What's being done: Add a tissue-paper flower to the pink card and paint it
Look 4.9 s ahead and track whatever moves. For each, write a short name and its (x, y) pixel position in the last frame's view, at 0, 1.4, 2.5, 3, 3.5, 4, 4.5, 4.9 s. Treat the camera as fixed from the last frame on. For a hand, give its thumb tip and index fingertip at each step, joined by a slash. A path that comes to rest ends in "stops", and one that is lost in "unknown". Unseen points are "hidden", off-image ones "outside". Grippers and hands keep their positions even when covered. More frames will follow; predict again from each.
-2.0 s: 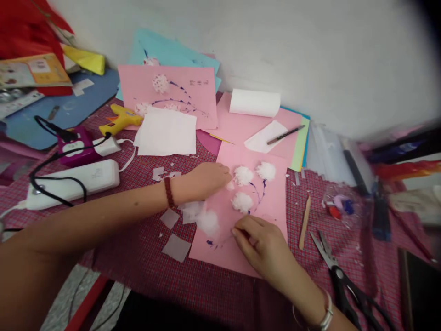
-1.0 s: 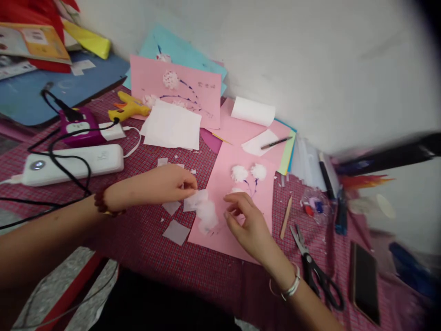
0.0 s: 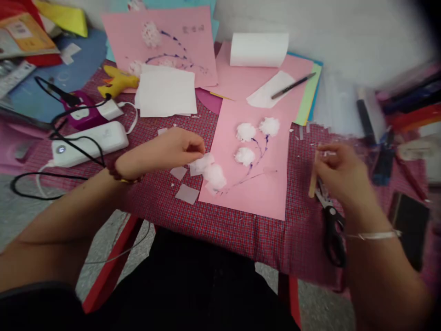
wooden stick tool: (314, 175) (350, 175) (317, 143) (310, 144) (325, 142) (328, 144) (318, 144) (312, 146)
left hand: (199, 155)/(198, 160) (281, 148)/(272, 156) (276, 162)/(269, 167) (266, 159)/(263, 165) (282, 150)/(282, 155) (218, 164)/(216, 172) (231, 166)/(227, 171) (232, 166)/(229, 172)
right hand: (312, 161)/(314, 154) (343, 172)/(351, 170) (301, 147)/(299, 150) (295, 148)/(295, 151) (309, 144)/(306, 148) (308, 148)/(307, 149) (303, 146)/(303, 149) (296, 148)/(296, 151)

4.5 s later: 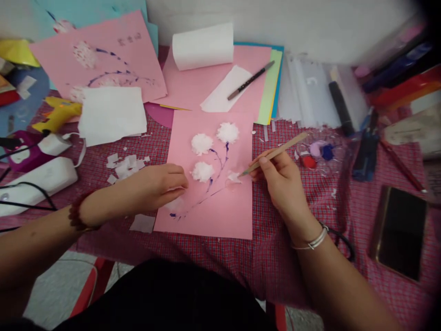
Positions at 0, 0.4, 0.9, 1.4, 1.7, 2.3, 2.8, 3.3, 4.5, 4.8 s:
wooden stick tool: (273, 154) (268, 156) (274, 152) (278, 155) (277, 155) (274, 158) (269, 161) (269, 169) (258, 176) (259, 175)
small white tissue square: hidden hidden hidden (155, 186) (157, 185) (152, 171) hidden hidden hidden (226, 172)
left hand: (185, 189)/(184, 194) (186, 189)/(186, 194) (157, 169)/(158, 173) (150, 191)/(155, 188) (153, 191)/(153, 188) (144, 176)/(143, 178) (201, 156)/(201, 164) (211, 165)/(210, 172) (218, 167)/(217, 173) (218, 170)/(220, 175)
right hand: (259, 157)/(260, 160) (252, 159)/(255, 162) (262, 156)/(263, 158) (259, 162)/(261, 161) (258, 163)/(261, 162) (260, 162)/(260, 162) (254, 165)/(251, 164) (252, 171)/(246, 172) (245, 177)/(239, 178) (247, 177)/(241, 180)

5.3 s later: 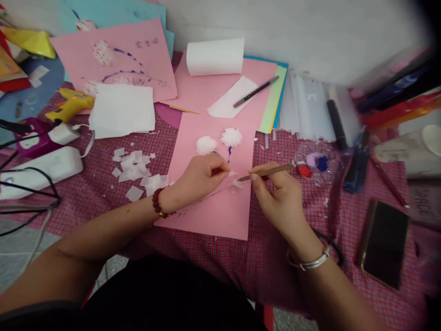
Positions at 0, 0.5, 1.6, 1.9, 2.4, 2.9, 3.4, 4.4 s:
wooden stick tool: (266, 172) (266, 154) (250, 152) (246, 147) (237, 151) (226, 149) (289, 166) (277, 186)
small white tissue square: (232, 175) (235, 179) (236, 182) (236, 182) (237, 182) (237, 181) (237, 182) (229, 184)
left hand: (224, 172)/(227, 177) (227, 181)/(226, 186) (229, 184)/(229, 186) (225, 183)/(229, 185) (227, 182)/(228, 182) (229, 180)/(231, 182) (228, 173)/(230, 178) (159, 190)/(167, 187)
right hand: (255, 175)/(250, 175) (255, 160)/(250, 163) (243, 159)/(242, 163) (240, 155)/(238, 161) (233, 158)/(234, 165) (226, 154)/(231, 159) (274, 166)/(272, 169) (264, 185)/(264, 181)

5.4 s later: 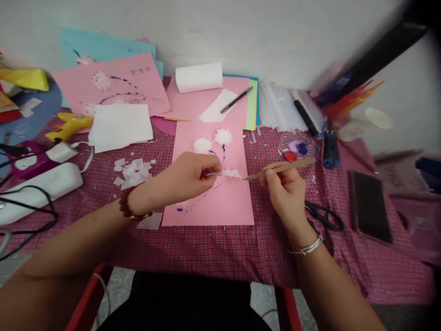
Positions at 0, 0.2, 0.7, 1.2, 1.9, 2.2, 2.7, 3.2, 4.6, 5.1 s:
wooden stick tool: (280, 169) (274, 167) (264, 164) (302, 161) (273, 167) (271, 167) (269, 166) (279, 167) (277, 168) (275, 174)
small white tissue square: (227, 173) (230, 173) (224, 175) (241, 181) (237, 179) (233, 174) stops
small white tissue square: hidden hidden hidden hidden hidden hidden hidden hidden (156, 185) (209, 181)
left hand: (209, 176)/(213, 181) (214, 178)/(217, 183) (212, 177)/(214, 181) (238, 177)/(237, 179) (238, 169)/(232, 176) (235, 167)/(231, 174) (194, 174)/(192, 178) (170, 201)/(175, 201) (157, 181)/(158, 186) (205, 180)/(208, 178)
right hand: (267, 169)/(265, 170) (265, 167)/(263, 168) (253, 165)/(251, 165) (287, 160)/(284, 160) (260, 169)/(259, 169) (260, 168)/(257, 168) (259, 167)/(257, 167) (266, 169)/(266, 166) (266, 171)/(266, 169) (262, 175)/(259, 176)

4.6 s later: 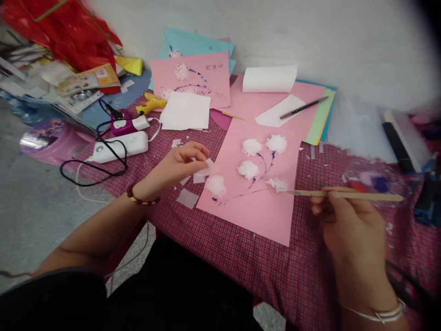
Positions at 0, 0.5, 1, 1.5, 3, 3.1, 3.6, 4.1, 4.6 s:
wooden stick tool: (345, 195) (341, 201) (330, 193) (349, 202) (284, 161) (282, 162) (272, 166) (331, 145) (347, 188)
small white tissue square: (206, 168) (252, 182) (261, 190) (257, 196) (265, 184) (265, 184) (271, 184) (275, 184) (275, 184)
left hand: (207, 165)/(206, 170) (253, 179)/(256, 179) (261, 181)/(260, 187) (259, 185)/(258, 195) (260, 209)/(264, 196) (260, 209)/(265, 196) (253, 203)/(255, 203) (252, 203)/(253, 205) (272, 185)/(267, 186)
right hand: (327, 193)/(326, 191) (322, 195)/(316, 195) (313, 190)/(308, 187) (329, 195)/(322, 193) (277, 166)/(274, 170) (275, 167)/(273, 171) (268, 170)/(268, 176) (311, 149)/(305, 155) (331, 184)/(325, 189)

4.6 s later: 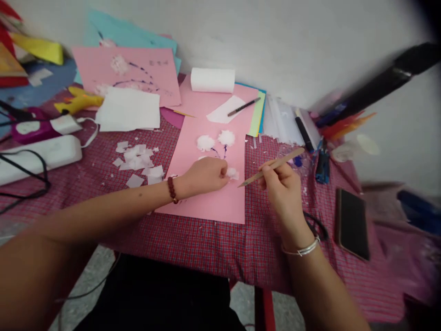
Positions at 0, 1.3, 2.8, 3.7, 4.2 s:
small white tissue square: hidden hidden (225, 186) (228, 174) (228, 174)
left hand: (225, 175)/(222, 177) (167, 187)/(167, 188) (223, 185)/(219, 191) (236, 167)/(230, 166) (200, 190)/(198, 192)

